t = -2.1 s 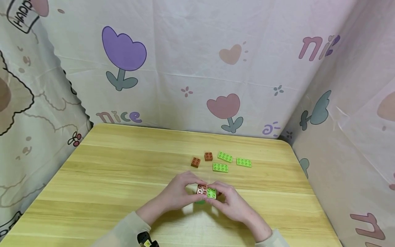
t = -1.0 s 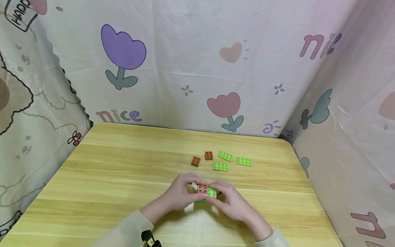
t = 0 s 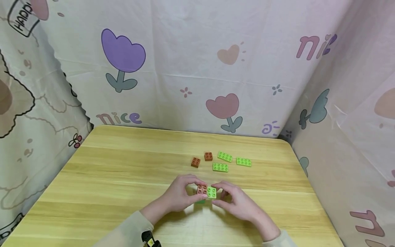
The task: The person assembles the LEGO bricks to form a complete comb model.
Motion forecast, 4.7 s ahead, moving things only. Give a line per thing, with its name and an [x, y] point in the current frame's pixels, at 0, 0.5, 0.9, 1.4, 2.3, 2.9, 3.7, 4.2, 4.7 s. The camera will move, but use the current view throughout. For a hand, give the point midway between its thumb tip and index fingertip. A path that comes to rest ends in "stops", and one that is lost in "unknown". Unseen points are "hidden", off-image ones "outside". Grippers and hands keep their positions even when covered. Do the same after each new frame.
right hand: [208, 196] [214, 196] [218, 190] [219, 182] [221, 170] [219, 168] [220, 168] [221, 168] [217, 171]

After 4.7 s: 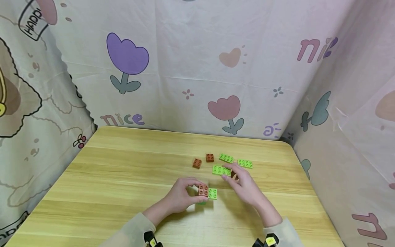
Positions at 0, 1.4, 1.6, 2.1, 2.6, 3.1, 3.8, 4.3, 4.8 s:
light green 2x4 LEGO plate: [222, 171] [210, 185] [210, 186] [209, 188] stops
right hand: [219, 172] [208, 187] [206, 189] [206, 191] stops

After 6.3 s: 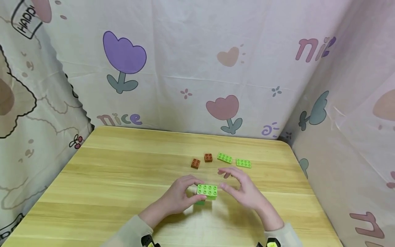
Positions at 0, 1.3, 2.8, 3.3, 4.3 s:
right hand: [216, 179] [208, 162] [204, 158] [204, 162] [207, 164]

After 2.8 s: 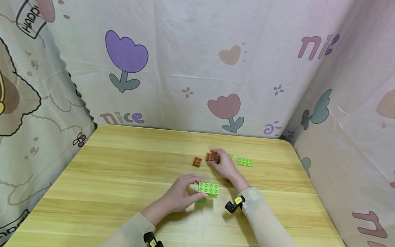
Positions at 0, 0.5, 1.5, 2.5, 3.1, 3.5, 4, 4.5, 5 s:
brown 2x2 LEGO brick: [210, 157] [211, 159] [215, 161] [213, 168] [211, 172] [208, 176] [206, 181] [205, 183] [205, 184]
right hand: [206, 157] [205, 160] [209, 162] [205, 170] [204, 176] [201, 179] [198, 185] [198, 187] [197, 189]

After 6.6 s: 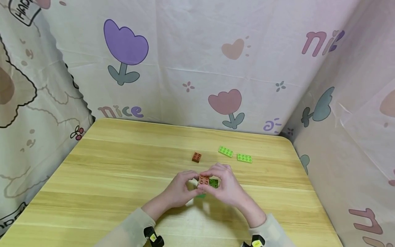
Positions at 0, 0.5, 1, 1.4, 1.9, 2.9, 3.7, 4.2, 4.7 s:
right hand: [195, 184] [195, 184] [195, 184] [198, 185] [201, 185] [223, 173] [239, 162] [242, 159] [243, 158]

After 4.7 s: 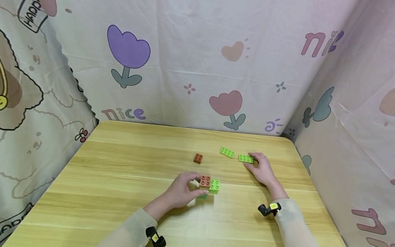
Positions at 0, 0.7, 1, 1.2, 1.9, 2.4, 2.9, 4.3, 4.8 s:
light green 2x4 LEGO plate: [246, 159] [247, 159] [246, 160] [244, 159] [234, 162] [225, 167] [218, 173] [211, 180] [212, 181]
left hand: [204, 189] [204, 190] [206, 188] [206, 188] [206, 189] [206, 189] [206, 189] [206, 188] [205, 181]
right hand: [244, 159] [245, 159] [244, 160] [242, 159] [229, 163] [221, 169] [213, 176] [207, 183] [207, 183]

